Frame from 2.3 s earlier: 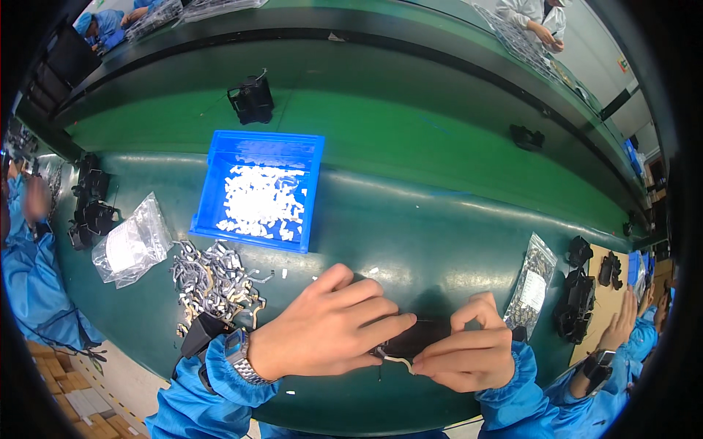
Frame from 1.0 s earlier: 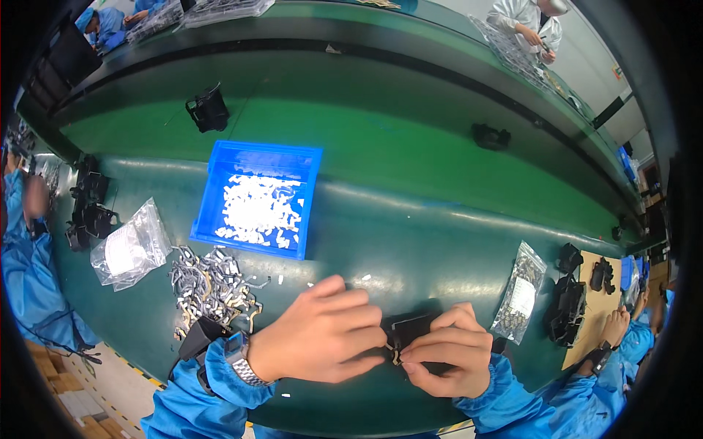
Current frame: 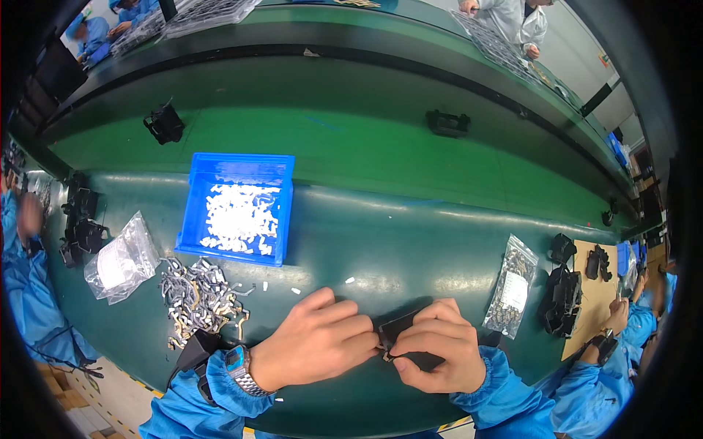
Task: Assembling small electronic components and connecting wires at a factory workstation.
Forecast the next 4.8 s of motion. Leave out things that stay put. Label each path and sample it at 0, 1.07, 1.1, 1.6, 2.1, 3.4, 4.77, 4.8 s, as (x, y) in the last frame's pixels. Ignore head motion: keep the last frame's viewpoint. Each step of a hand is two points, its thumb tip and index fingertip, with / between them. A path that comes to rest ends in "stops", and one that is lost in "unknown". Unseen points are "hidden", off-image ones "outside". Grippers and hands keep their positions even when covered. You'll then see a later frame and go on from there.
black plastic housing: (409, 336) (409, 347) (410, 349) (407, 352) (399, 348) (391, 319) (388, 133) (388, 133)
left hand: (366, 349)/(366, 345) (364, 348)/(362, 345) (364, 349)/(362, 346) (360, 345)/(368, 337) (378, 368)/(379, 351) (378, 351)/(384, 338) (369, 337)/(368, 337) (369, 336)/(368, 336)
right hand: (395, 361)/(394, 352) (381, 365)/(384, 325) (381, 364)/(385, 326) (385, 364)/(376, 354) (378, 373)/(378, 346) (396, 356)/(396, 350) (545, 240)/(554, 221) (550, 242)/(560, 224)

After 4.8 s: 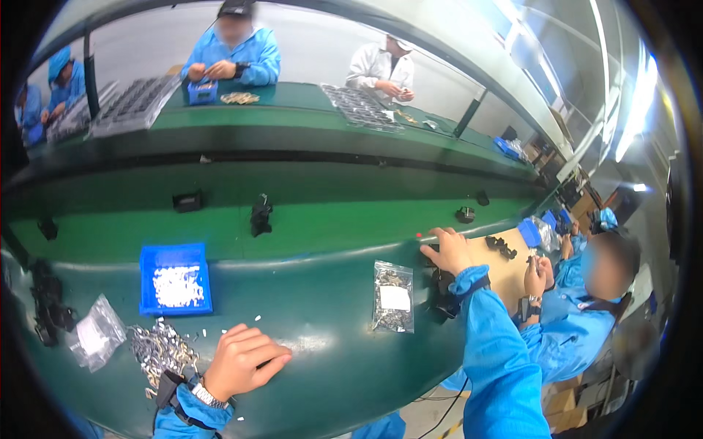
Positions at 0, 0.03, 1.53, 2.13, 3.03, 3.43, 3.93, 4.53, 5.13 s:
black plastic housing: hidden hidden (306, 349) (303, 348) (306, 349) (291, 350) (306, 351) stops
thin gray and cream strip: hidden hidden hidden hidden (212, 337) (272, 343) (289, 334) (300, 315) (303, 322)
left hand: (289, 356)/(287, 356) (288, 356)/(287, 356) (143, 339)/(146, 334) (142, 344)/(142, 340) (206, 331)/(201, 335) (266, 342)/(261, 341) (290, 360)/(282, 342) (287, 341)/(288, 331) (288, 346)/(292, 335)
right hand: (422, 254)/(426, 237) (430, 254)/(435, 237) (286, 354)/(292, 333) (286, 348)/(291, 329) (288, 350)/(292, 331) (284, 365)/(277, 344) (292, 343)/(291, 336) (300, 331)/(297, 328) (299, 341)/(302, 338)

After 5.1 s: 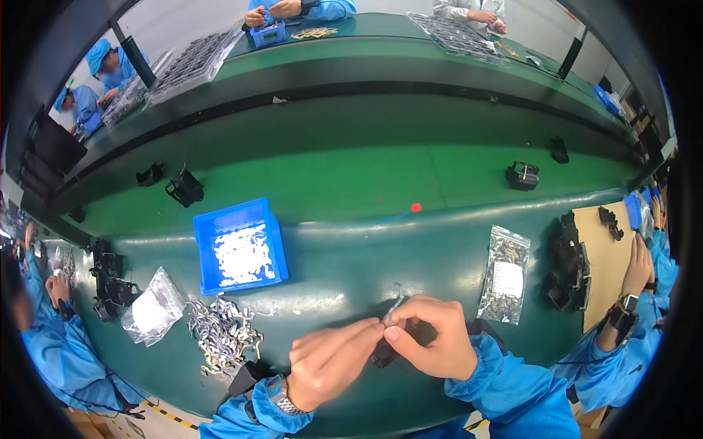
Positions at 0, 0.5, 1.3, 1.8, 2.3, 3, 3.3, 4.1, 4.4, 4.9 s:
black plastic housing: (391, 348) (391, 348) (391, 348) (391, 348) (404, 350) stops
thin gray and cream strip: (393, 306) (382, 328) hidden hidden (403, 384) (403, 368) (401, 375) (396, 370) (395, 368) (389, 368)
left hand: (369, 333)/(376, 324) (369, 335)/(369, 326) (359, 330)/(355, 313) (372, 339)/(366, 324) (385, 362)/(395, 331) (386, 372)/(392, 336) (388, 370)/(385, 340) (386, 372)/(382, 341) stops
right hand: (383, 330)/(389, 325) (385, 331)/(388, 327) (374, 340)/(376, 333) (389, 353)/(388, 339) (433, 383)/(417, 382) (431, 374)/(418, 368) (422, 385)/(411, 381) (412, 377)/(405, 377) (412, 376)/(401, 375) (406, 372)/(393, 368)

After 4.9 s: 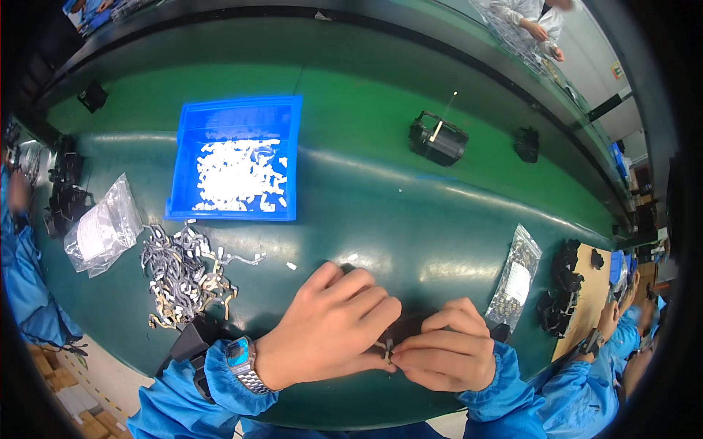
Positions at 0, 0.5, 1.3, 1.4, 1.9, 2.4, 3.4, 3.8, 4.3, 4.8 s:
black plastic housing: (404, 333) (398, 330) (399, 335) (398, 336) (408, 335) (404, 307) (395, 293) (447, 181) (353, 110) (353, 110)
left hand: (380, 351)/(384, 318) (367, 343)/(366, 336) (354, 328)/(356, 325) (354, 324)/(353, 324) (373, 343)/(386, 330) (377, 348)/(379, 335) (387, 318)/(388, 305) (385, 300)/(404, 269) (387, 317)/(398, 293) (378, 313)/(389, 303)
right hand: (402, 362)/(396, 357) (393, 362)/(393, 349) (385, 361)/(385, 312) (386, 360)/(383, 314) (396, 357)/(391, 316) (400, 351)/(402, 339) (423, 321)/(420, 265) (431, 218)/(450, 155) (487, 178)/(513, 138) (538, 263)/(543, 253)

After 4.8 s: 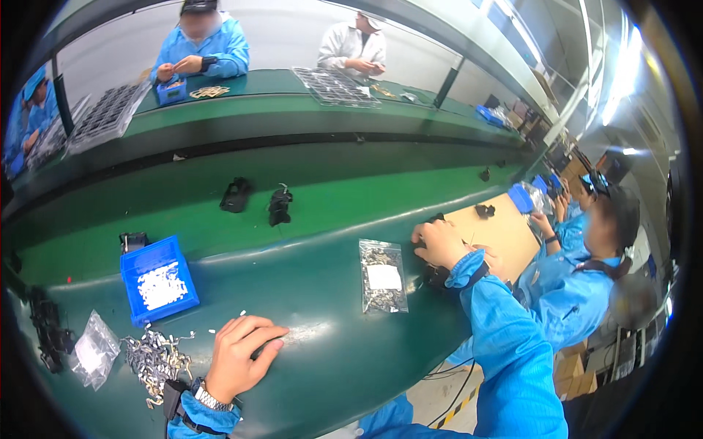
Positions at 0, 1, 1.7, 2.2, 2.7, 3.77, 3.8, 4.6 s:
black plastic housing: hidden (264, 306) (250, 318) (261, 340) (288, 347) stops
black plastic housing: hidden (291, 330) (288, 350) (305, 291) (321, 286) stops
left hand: (279, 344)/(282, 334) (262, 334)/(251, 311) (228, 320)/(227, 314) (243, 330)/(250, 318) (260, 341)/(266, 329) (277, 340)/(276, 334) (277, 340)/(276, 334) (217, 324)/(218, 324)
right hand: (418, 252)/(417, 242) (285, 351)/(279, 311) (317, 367)/(293, 363) (309, 327)/(302, 311) (294, 376)/(274, 326) (284, 350)/(287, 338) (285, 347)/(288, 337) (291, 343)/(293, 339)

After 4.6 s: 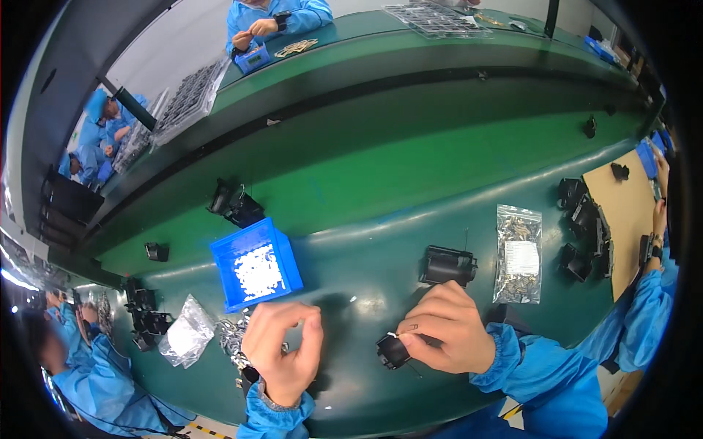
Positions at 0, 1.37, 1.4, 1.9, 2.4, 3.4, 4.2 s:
black plastic housing: (395, 350) (395, 350) (395, 350) (395, 350) (407, 342) stops
thin gray and cream strip: (404, 329) hidden hidden hidden (410, 370) (413, 362) (403, 365)
left hand: (315, 315)/(316, 317) (387, 351)/(386, 339) (385, 350)/(384, 342) (389, 346)/(385, 334) (395, 371)/(403, 329) stops
right hand: (399, 337)/(403, 332) (402, 348)/(401, 344) (402, 347)/(399, 342) (402, 355)/(400, 343) (442, 368)/(425, 368) (441, 363)/(430, 361) (423, 373)/(415, 373)

